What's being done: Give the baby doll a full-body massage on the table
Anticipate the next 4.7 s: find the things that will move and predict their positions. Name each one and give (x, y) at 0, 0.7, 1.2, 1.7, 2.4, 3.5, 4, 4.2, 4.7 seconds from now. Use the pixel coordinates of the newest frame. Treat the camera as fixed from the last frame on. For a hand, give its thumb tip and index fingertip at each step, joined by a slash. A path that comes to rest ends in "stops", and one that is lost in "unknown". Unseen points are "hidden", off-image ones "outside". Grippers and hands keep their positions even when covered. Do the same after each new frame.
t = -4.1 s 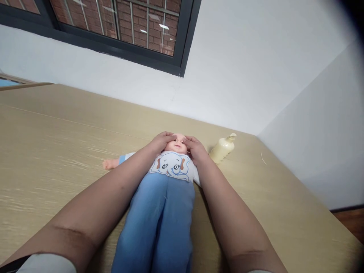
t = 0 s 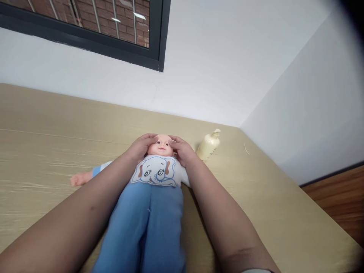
left hand: (161, 139)/(159, 138) (162, 138)/(159, 138) (158, 141)/(159, 137) (163, 140)/(159, 137) (159, 137)/(160, 136) (163, 149)/(160, 133) (161, 144)/(158, 132) (163, 150)/(158, 131) (161, 147)/(159, 132)
right hand: (168, 141)/(168, 137) (165, 140)/(166, 137) (168, 144)/(167, 137) (164, 141)/(166, 138) (166, 145)/(167, 134) (161, 150)/(169, 132) (167, 144)/(170, 131) (163, 150)/(172, 131) (166, 149)/(171, 131)

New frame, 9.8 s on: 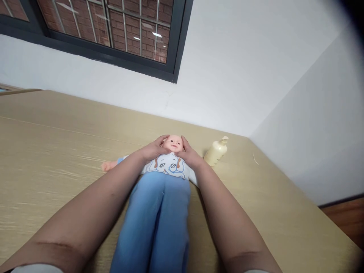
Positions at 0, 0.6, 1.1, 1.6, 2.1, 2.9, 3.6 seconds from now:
left hand: (172, 153)/(171, 137) (168, 150)/(171, 138) (179, 129)/(177, 126) (219, 130)/(221, 135) (203, 129)/(208, 136) (144, 117)/(162, 121) (142, 115)/(161, 120)
right hand: (175, 153)/(184, 137) (177, 152)/(182, 137) (218, 135)/(211, 125) (231, 142)/(223, 136) (230, 139)/(223, 134) (137, 170)/(143, 139) (134, 173)/(143, 141)

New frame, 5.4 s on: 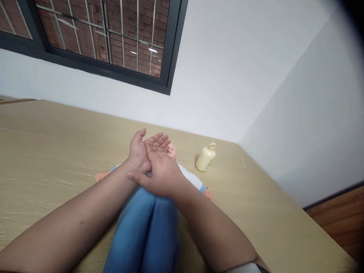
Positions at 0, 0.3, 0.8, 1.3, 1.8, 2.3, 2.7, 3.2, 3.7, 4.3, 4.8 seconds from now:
baby doll in blue and white outfit: (154, 199) (154, 199) (154, 199) (157, 188) (157, 191) (161, 191) (159, 193) (155, 192) (159, 193) (157, 193) (161, 194)
right hand: (126, 176)/(144, 144) (128, 174)/(141, 157) (130, 173)/(145, 145) (165, 171)/(162, 161) (138, 220)/(129, 201) (169, 170)/(168, 162) (178, 162)/(177, 170) (177, 163)/(176, 168) (176, 164)/(174, 168) (149, 200)/(142, 183) (176, 164)/(175, 173)

